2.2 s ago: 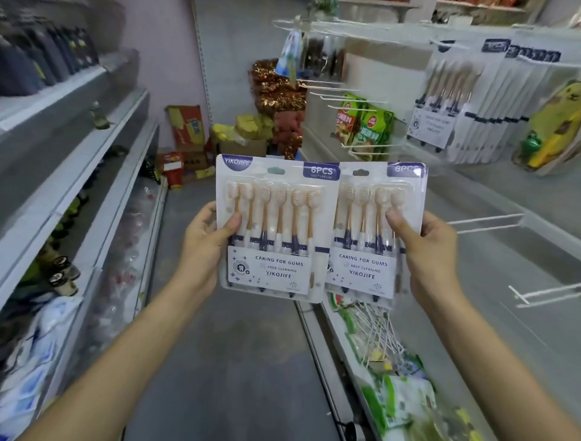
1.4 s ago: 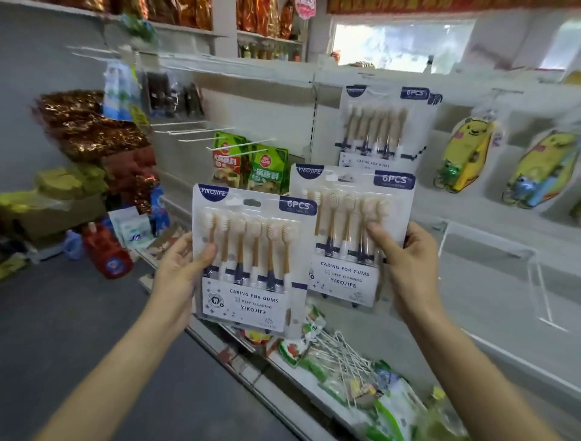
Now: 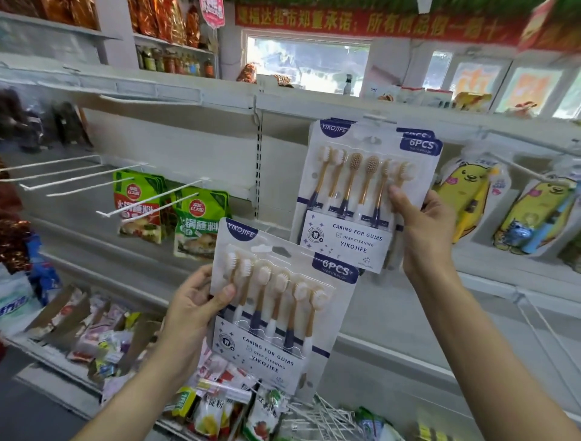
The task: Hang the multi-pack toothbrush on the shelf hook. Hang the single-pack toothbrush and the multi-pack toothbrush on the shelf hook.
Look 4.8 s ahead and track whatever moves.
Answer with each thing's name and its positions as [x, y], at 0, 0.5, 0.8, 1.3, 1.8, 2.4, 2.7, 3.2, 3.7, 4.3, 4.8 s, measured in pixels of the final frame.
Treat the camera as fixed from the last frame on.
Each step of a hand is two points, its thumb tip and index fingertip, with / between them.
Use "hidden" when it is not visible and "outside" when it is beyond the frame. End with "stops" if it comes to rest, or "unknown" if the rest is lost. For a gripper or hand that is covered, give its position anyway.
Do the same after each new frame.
white six-pack of toothbrushes: [365, 198] [356, 190] [356, 186] [356, 186] [356, 186] hidden hidden hidden hidden hidden hidden
white six-pack of toothbrushes: [280, 307] [291, 295] [301, 295] [327, 288] [347, 261] [365, 213] [366, 206] [365, 206] [359, 195] stops
left hand: [234, 294]/[236, 270] [256, 268]/[252, 251] [266, 268]/[262, 249] [286, 276]/[288, 250] [291, 317]/[290, 288] [295, 275]/[299, 248] [306, 254]/[307, 233] [310, 251]/[310, 235] [289, 287]/[292, 282] [368, 346]/[379, 316] outside
right hand: [392, 187]/[392, 180] [392, 191]/[398, 188] [414, 227]/[437, 203] [366, 277]/[366, 258] [396, 237]/[395, 214] [411, 187]/[410, 172] [405, 180]/[403, 167] [398, 178]/[400, 174] [398, 242]/[418, 232] [456, 374]/[471, 341] outside

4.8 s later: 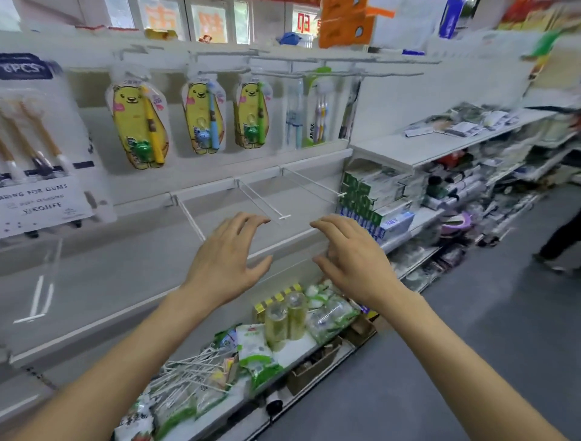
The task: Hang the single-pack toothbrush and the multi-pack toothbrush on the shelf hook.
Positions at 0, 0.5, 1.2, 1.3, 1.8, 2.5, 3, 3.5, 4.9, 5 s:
white six-pack of toothbrushes: hidden hidden [456, 127] [456, 127] [456, 127] [456, 127] [456, 127] [450, 133] [435, 129] [436, 131]
pink and black single-pack toothbrush: hidden [419, 132] [419, 132] [419, 132] [419, 132] [419, 132] [422, 129] [421, 133] [454, 130] [455, 130]
left hand: [271, 256]/[266, 220] [399, 235]/[394, 207] [441, 196]/[440, 177] [442, 189]/[442, 173] [453, 182]/[454, 170] [469, 141]/[467, 130] [425, 134]/[421, 128] [419, 130]/[418, 131] [455, 128]/[449, 131] [455, 128]/[448, 132]
right hand: [316, 257]/[315, 225] [435, 239]/[432, 215] [462, 203]/[462, 185] [465, 196]/[464, 180] [476, 185]/[474, 171] [489, 149]/[484, 140] [471, 130]/[470, 123] [459, 126]/[465, 123] [453, 119]/[443, 122] [454, 121]/[445, 122]

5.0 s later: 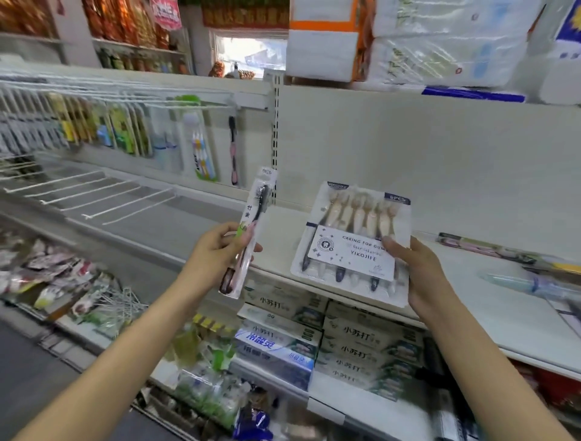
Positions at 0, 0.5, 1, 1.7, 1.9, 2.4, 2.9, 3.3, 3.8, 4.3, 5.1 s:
white six-pack of toothbrushes: [354, 244] [303, 228] [264, 210] [240, 209] [232, 213] [221, 217] [217, 216] [203, 216] [192, 213] [126, 208] outside
pink and black single-pack toothbrush: [249, 232] [167, 211] [151, 175] [126, 151] [124, 146] [144, 137] [196, 143] [207, 142] [208, 135] [208, 135] hidden
left hand: [252, 229]/[256, 232] [174, 209]/[182, 209] [158, 186]/[168, 182] [140, 169]/[152, 163] [141, 165]/[153, 160] [168, 158]/[170, 153] [211, 148]/[215, 146] [220, 148]/[225, 150] [193, 176]/[204, 184] [97, 185]/[109, 182] outside
right hand: [383, 241]/[378, 236] [316, 228]/[324, 219] [272, 221]/[284, 208] [246, 219]/[261, 201] [238, 224]/[253, 205] [226, 230]/[243, 210] [222, 232]/[240, 209] [212, 232]/[225, 210] [205, 230]/[215, 208] [146, 218]/[158, 200] outside

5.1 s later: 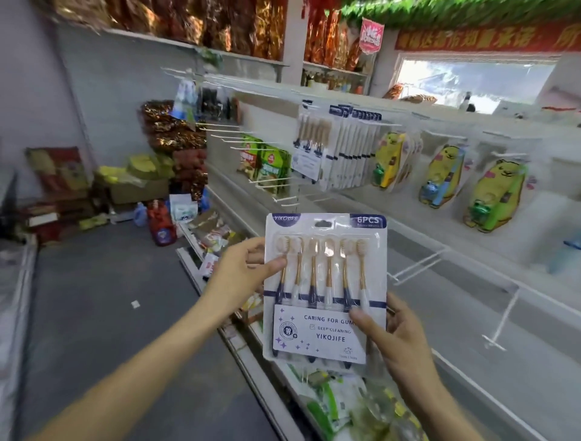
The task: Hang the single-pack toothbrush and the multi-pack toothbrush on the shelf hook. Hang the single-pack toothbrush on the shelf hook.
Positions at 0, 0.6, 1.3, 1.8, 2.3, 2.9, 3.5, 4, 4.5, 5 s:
white six-pack of toothbrushes: [325, 289] [251, 207] [275, 157] [292, 146] [300, 140] [311, 142] [313, 147] stops
left hand: [284, 259]/[285, 244] [226, 192]/[222, 179] [258, 140]/[261, 129] [276, 128]/[278, 124] [285, 123]/[286, 117] [292, 125]/[294, 124] [285, 140]/[286, 116] [327, 197]/[338, 188] [422, 349]/[460, 343] outside
right hand: [355, 314]/[356, 294] [269, 225]/[272, 214] [279, 173]/[290, 166] [291, 157]/[297, 150] [298, 153]/[306, 149] [312, 158]/[318, 159] [315, 189]/[324, 186] [347, 258]/[362, 248] [465, 423]/[504, 407] unknown

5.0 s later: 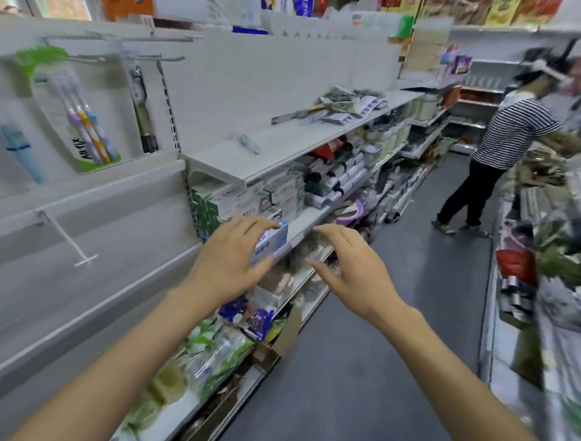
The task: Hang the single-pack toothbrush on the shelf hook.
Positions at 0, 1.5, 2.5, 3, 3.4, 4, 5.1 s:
blue toothbrush in clear case: [249, 144] hidden [263, 115] [259, 123] [235, 146] [175, 200] [48, 167]
teal toothbrush in clear case: hidden [325, 109] [283, 110] [267, 113] [246, 118] [203, 171] [168, 182]
left hand: [269, 257]/[274, 230] [245, 139]/[264, 127] [259, 125]/[257, 111] [257, 126]/[245, 113] [231, 148]/[218, 134] [170, 195]/[146, 186] [41, 157]/[24, 141]
right hand: [315, 262]/[316, 229] [330, 118]/[325, 108] [290, 113]/[283, 106] [268, 112]/[260, 104] [247, 114]/[239, 109] [200, 163]/[188, 154] [168, 172]/[151, 165]

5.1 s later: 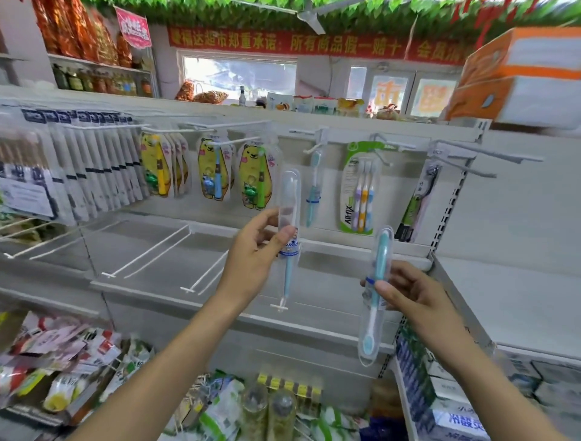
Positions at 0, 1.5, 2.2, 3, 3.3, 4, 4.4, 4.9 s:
blue toothbrush in clear case: [289, 236] [315, 191] [304, 196] [304, 196] hidden hidden hidden hidden
teal toothbrush in clear case: [375, 296] [387, 326] [311, 279] [314, 238] [304, 232] [304, 216] [308, 199] [314, 192]
left hand: [292, 227]/[293, 211] [318, 187]/[318, 187] [302, 299]/[309, 269] [327, 211]/[316, 193] [311, 197]/[308, 183] [310, 184]/[306, 177] [316, 175]/[310, 168] [316, 187]/[301, 184]
right hand: [381, 287]/[372, 268] [390, 316]/[386, 298] [329, 256]/[320, 259] [306, 292]/[308, 275] [300, 281]/[301, 267] [297, 258]/[299, 248] [303, 234]/[302, 227] [307, 230]/[311, 228]

